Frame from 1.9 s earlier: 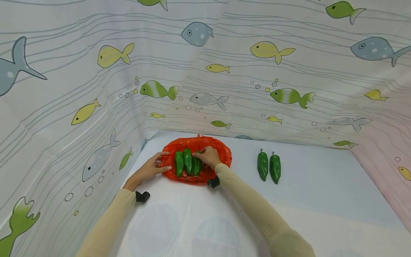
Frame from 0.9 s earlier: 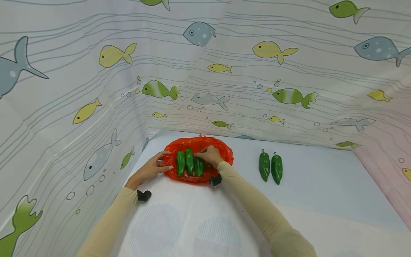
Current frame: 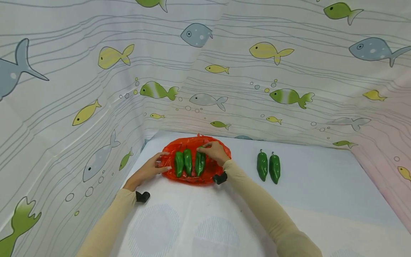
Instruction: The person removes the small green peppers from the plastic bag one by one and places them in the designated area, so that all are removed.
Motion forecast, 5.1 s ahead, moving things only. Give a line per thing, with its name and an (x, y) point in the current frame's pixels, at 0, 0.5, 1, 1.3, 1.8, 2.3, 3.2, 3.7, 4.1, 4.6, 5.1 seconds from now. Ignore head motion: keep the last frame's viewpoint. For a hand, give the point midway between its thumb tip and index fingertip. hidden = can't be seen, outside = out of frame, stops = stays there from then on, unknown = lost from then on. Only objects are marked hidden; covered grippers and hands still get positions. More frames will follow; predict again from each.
small green pepper: (200, 163) (202, 164) (205, 166) (207, 167) (211, 164) (220, 161) (236, 160) (250, 160) (259, 161) (269, 162) (277, 166)
right hand: (195, 150) (197, 151) (197, 153) (199, 153) (206, 150) (213, 148) (231, 146) (245, 146) (255, 146) (266, 148) (275, 150)

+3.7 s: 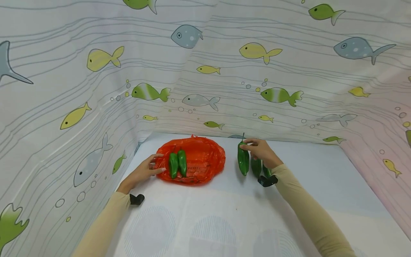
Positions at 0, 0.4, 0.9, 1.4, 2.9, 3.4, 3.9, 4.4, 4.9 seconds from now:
small green pepper: (243, 158) (252, 160) (261, 160) (269, 163) (279, 167) stops
right hand: (238, 145) (248, 145) (258, 146) (267, 148) (277, 154) (277, 156) (278, 157) (282, 152) (274, 147)

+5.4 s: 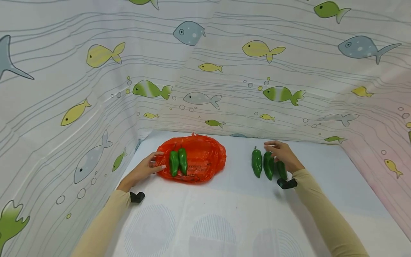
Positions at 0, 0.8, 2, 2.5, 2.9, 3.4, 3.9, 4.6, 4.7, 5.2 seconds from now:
right hand: (262, 146) (238, 145) (209, 148) (196, 151) (188, 152) (183, 153) (179, 152) (177, 152) stops

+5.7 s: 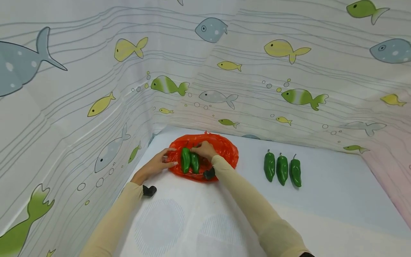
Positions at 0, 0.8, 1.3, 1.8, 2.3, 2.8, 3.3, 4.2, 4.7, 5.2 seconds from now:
small green pepper: (195, 162) (197, 160) (200, 160) (201, 160) (209, 161) (215, 160) (220, 158) (236, 159) (247, 160) (259, 163)
right hand: (188, 150) (191, 145) (194, 146) (195, 146) (201, 146) (208, 145) (214, 143) (230, 145) (240, 146) (254, 148)

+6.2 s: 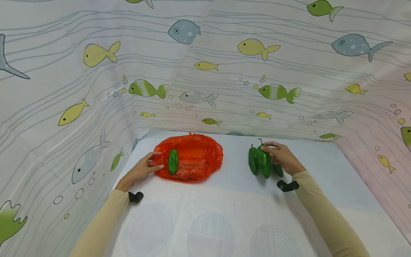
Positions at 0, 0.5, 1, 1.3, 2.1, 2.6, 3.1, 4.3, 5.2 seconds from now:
small green pepper: (264, 161) (276, 162) (281, 162) (285, 162) (289, 165) (287, 166) (287, 164) stops
right hand: (260, 147) (272, 148) (280, 149) (284, 149) (288, 152) (287, 154) (286, 153) (290, 147) (270, 141)

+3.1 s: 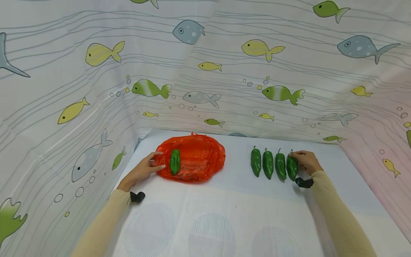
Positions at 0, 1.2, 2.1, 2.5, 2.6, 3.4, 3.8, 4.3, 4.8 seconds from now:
right hand: (289, 155) (293, 149) (273, 142) (258, 141) (253, 141) (227, 143) (214, 145) (201, 148) (190, 150)

